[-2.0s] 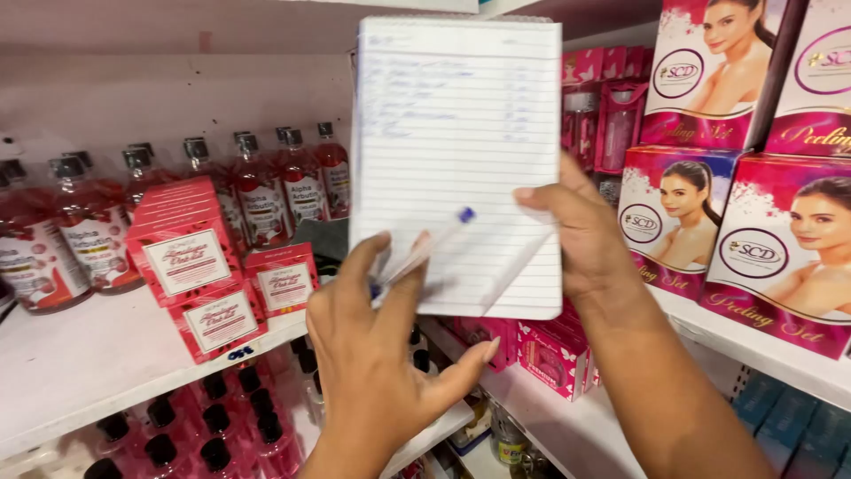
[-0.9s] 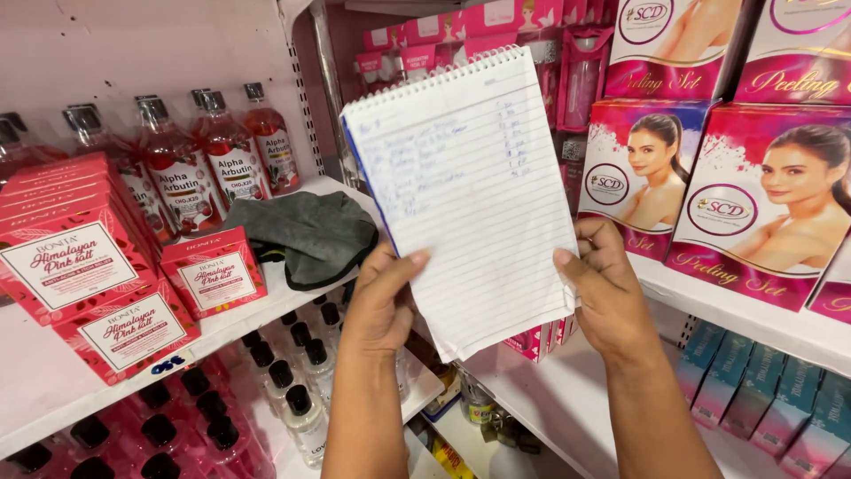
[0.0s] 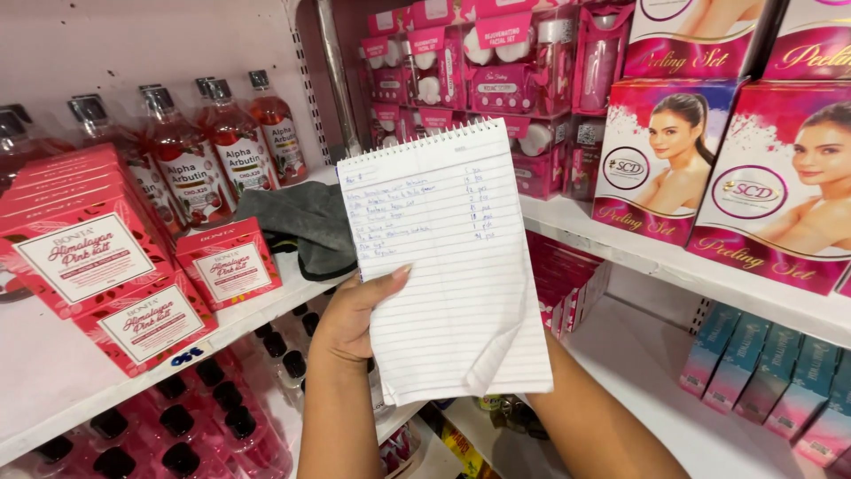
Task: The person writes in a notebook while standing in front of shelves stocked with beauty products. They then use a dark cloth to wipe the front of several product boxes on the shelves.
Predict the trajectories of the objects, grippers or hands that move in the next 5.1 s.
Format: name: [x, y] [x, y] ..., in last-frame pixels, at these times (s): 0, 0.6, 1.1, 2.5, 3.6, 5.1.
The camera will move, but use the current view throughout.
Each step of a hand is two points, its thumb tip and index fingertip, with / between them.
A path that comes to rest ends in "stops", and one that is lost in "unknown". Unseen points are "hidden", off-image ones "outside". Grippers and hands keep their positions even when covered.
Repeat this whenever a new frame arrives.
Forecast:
white spiral notebook: [445, 261] [393, 262] [359, 237] [362, 244] stops
blue ballpoint pen: hidden [488, 201] [414, 209] [380, 221] [380, 219] [385, 212]
left hand: [403, 274]/[418, 251] [364, 275]/[379, 257] [349, 241]/[359, 227] [348, 266]/[357, 242] stops
right hand: [500, 231]/[479, 227] [479, 206]/[464, 203] [386, 197]/[367, 196] [315, 217]/[340, 232] [320, 216]/[342, 231] [323, 208]/[349, 227]

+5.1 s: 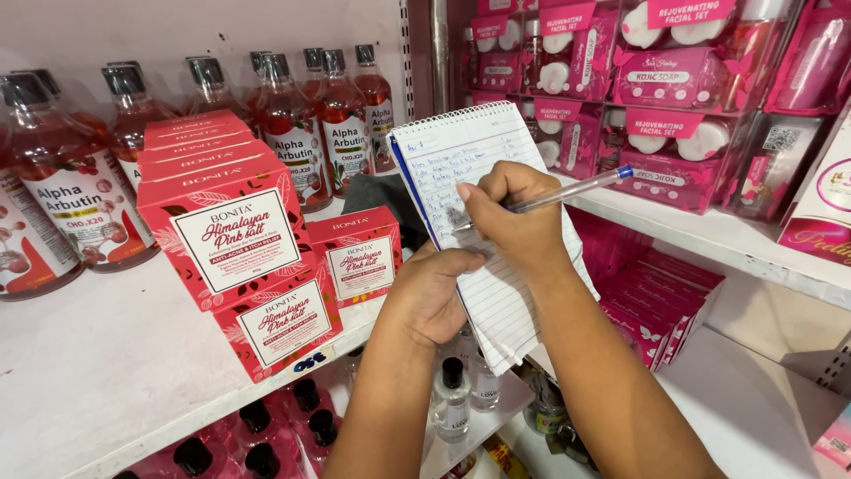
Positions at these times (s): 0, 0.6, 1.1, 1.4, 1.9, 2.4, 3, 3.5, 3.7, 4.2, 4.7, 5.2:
white spiral notebook: [488, 236] [488, 237] [489, 236] [490, 236] [487, 238] [484, 237] [486, 238] [487, 237] [487, 238] [497, 232] [568, 239] [572, 228]
blue ballpoint pen: [544, 200] [537, 202] [537, 202] [540, 200] [535, 204] [535, 202] [541, 199] [545, 199] [546, 200] [639, 209] [713, 219] [776, 217]
left hand: [479, 256]/[486, 231] [479, 257]/[489, 230] [481, 257]/[490, 229] [480, 258]/[489, 228] [478, 260]/[484, 228] [475, 260]/[481, 230] [479, 260]/[485, 232] [479, 261]/[487, 231] [479, 261]/[486, 230] [478, 263]/[487, 227] [551, 273]/[548, 224] [551, 244]/[542, 203]
right hand: [464, 190]/[495, 214] [459, 195]/[488, 217] [460, 194]/[487, 214] [461, 195]/[489, 215] [457, 199]/[484, 218] [458, 197]/[486, 218] [461, 196]/[491, 214] [464, 199]/[493, 217] [465, 199]/[495, 217] [610, 158]/[594, 164] [631, 220]/[644, 189] [712, 176]/[698, 178]

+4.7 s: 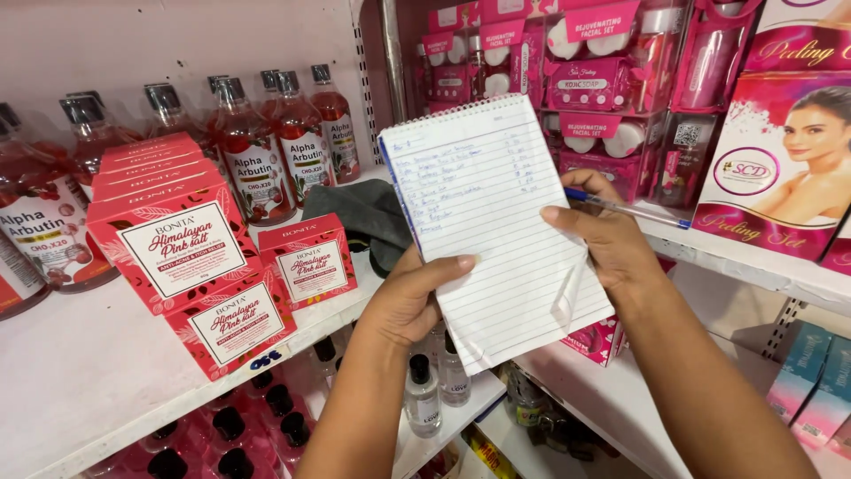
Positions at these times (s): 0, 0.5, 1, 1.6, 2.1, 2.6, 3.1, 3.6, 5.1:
white spiral notebook: [493, 232] [493, 221] [439, 203] [427, 208] stops
blue ballpoint pen: [616, 206] [665, 201] [573, 150] [473, 164] [465, 171] [468, 164] stops
left hand: [470, 260]/[475, 219] [473, 236]/[468, 201] [421, 214]/[416, 184] [419, 215]/[417, 192] stops
right hand: [548, 212]/[560, 184] [610, 169]/[602, 171] [524, 133]/[520, 116] [399, 160]/[428, 178] [394, 170]/[420, 184] stops

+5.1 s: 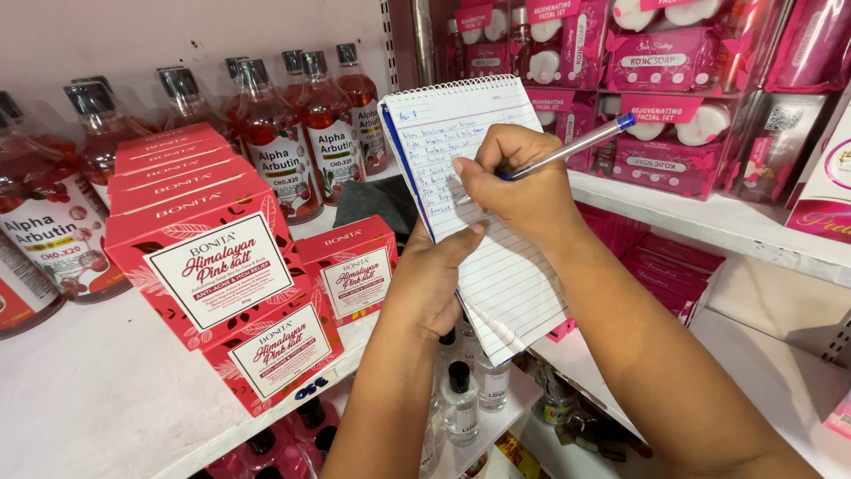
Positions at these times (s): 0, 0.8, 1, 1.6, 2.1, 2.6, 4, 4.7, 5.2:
blue ballpoint pen: [547, 161] [556, 164] [552, 164] [554, 159] [555, 157] [556, 159] [574, 149] [561, 171] [559, 172]
right hand: [460, 167]/[492, 184] [464, 169]/[496, 184] [460, 171]/[494, 185] [465, 167]/[497, 181] [465, 165]/[497, 182] [467, 164]/[498, 180] [483, 145]/[516, 175] [476, 165]/[509, 187] [475, 168]/[506, 189]

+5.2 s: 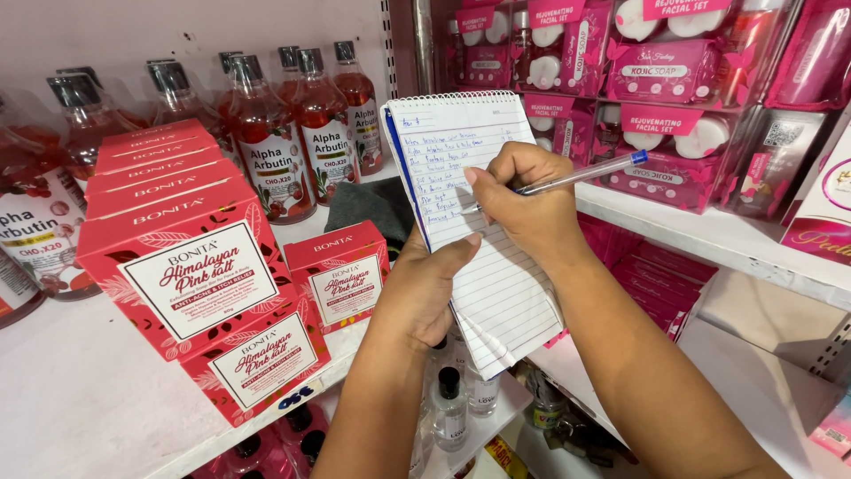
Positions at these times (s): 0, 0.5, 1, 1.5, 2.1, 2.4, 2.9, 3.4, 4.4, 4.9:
white spiral notebook: [481, 229] [481, 229] [481, 227] [480, 228] [479, 227] [479, 226] [499, 221] [502, 246] [478, 234] [486, 238]
blue ballpoint pen: [556, 182] [559, 179] [556, 177] [554, 177] [555, 176] [561, 175] [650, 237] [662, 282] [624, 302] [593, 301]
left hand: [476, 238]/[470, 204] [476, 236]/[470, 203] [475, 239]/[466, 203] [474, 237]/[466, 202] [473, 238]/[465, 203] [473, 237]/[465, 203] [482, 241]/[474, 202] [493, 262]/[474, 213] [473, 255]/[456, 218] [484, 258]/[464, 221]
right hand: [471, 176]/[501, 198] [476, 169]/[505, 192] [472, 173]/[501, 194] [470, 173]/[497, 194] [471, 168]/[500, 191] [478, 170]/[504, 194] [599, 207]/[608, 190] [591, 264]/[603, 240] [583, 298]/[587, 273] [591, 286]/[588, 306]

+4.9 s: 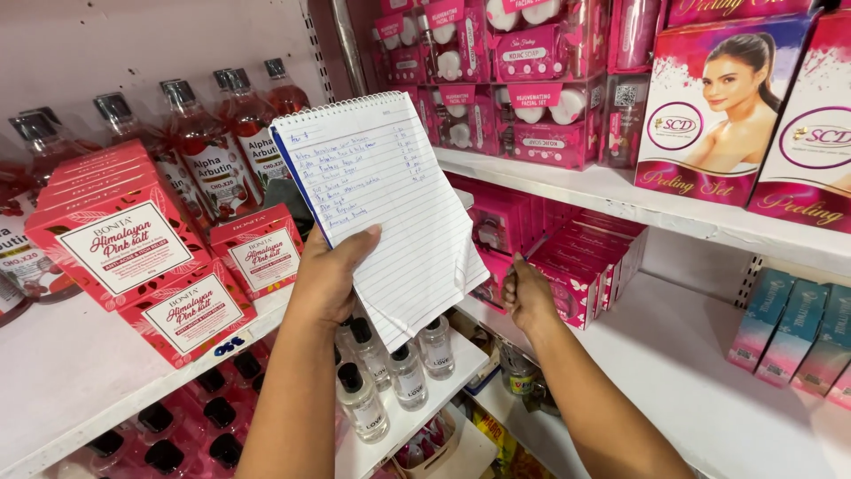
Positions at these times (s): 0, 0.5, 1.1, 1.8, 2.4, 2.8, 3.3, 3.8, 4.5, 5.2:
white spiral notebook: [380, 216] [380, 211] [372, 207] [374, 206] [378, 210] [375, 211] [379, 212] [366, 206] [337, 193] [345, 208]
blue ballpoint pen: [519, 269] [545, 272] [544, 266] [552, 248] [552, 252] [551, 252] [531, 226] [531, 193] [414, 112] [463, 133]
left hand: [374, 231]/[365, 204] [376, 225]/[367, 197] [370, 220]/[359, 191] [371, 215]/[361, 188] [368, 217]/[363, 194] [364, 217]/[359, 196] [365, 218]/[360, 195] [350, 212]/[342, 187] [331, 207]/[328, 180] [333, 227]/[334, 200]
right hand: [516, 255]/[514, 274] [539, 277]/[542, 292] [539, 267]/[545, 284] [546, 263]/[549, 275] [541, 260]/[548, 278] [538, 265]/[545, 282] [522, 244]/[527, 253] [490, 195]/[486, 189] [373, 74]/[355, 115] [389, 122]/[418, 147]

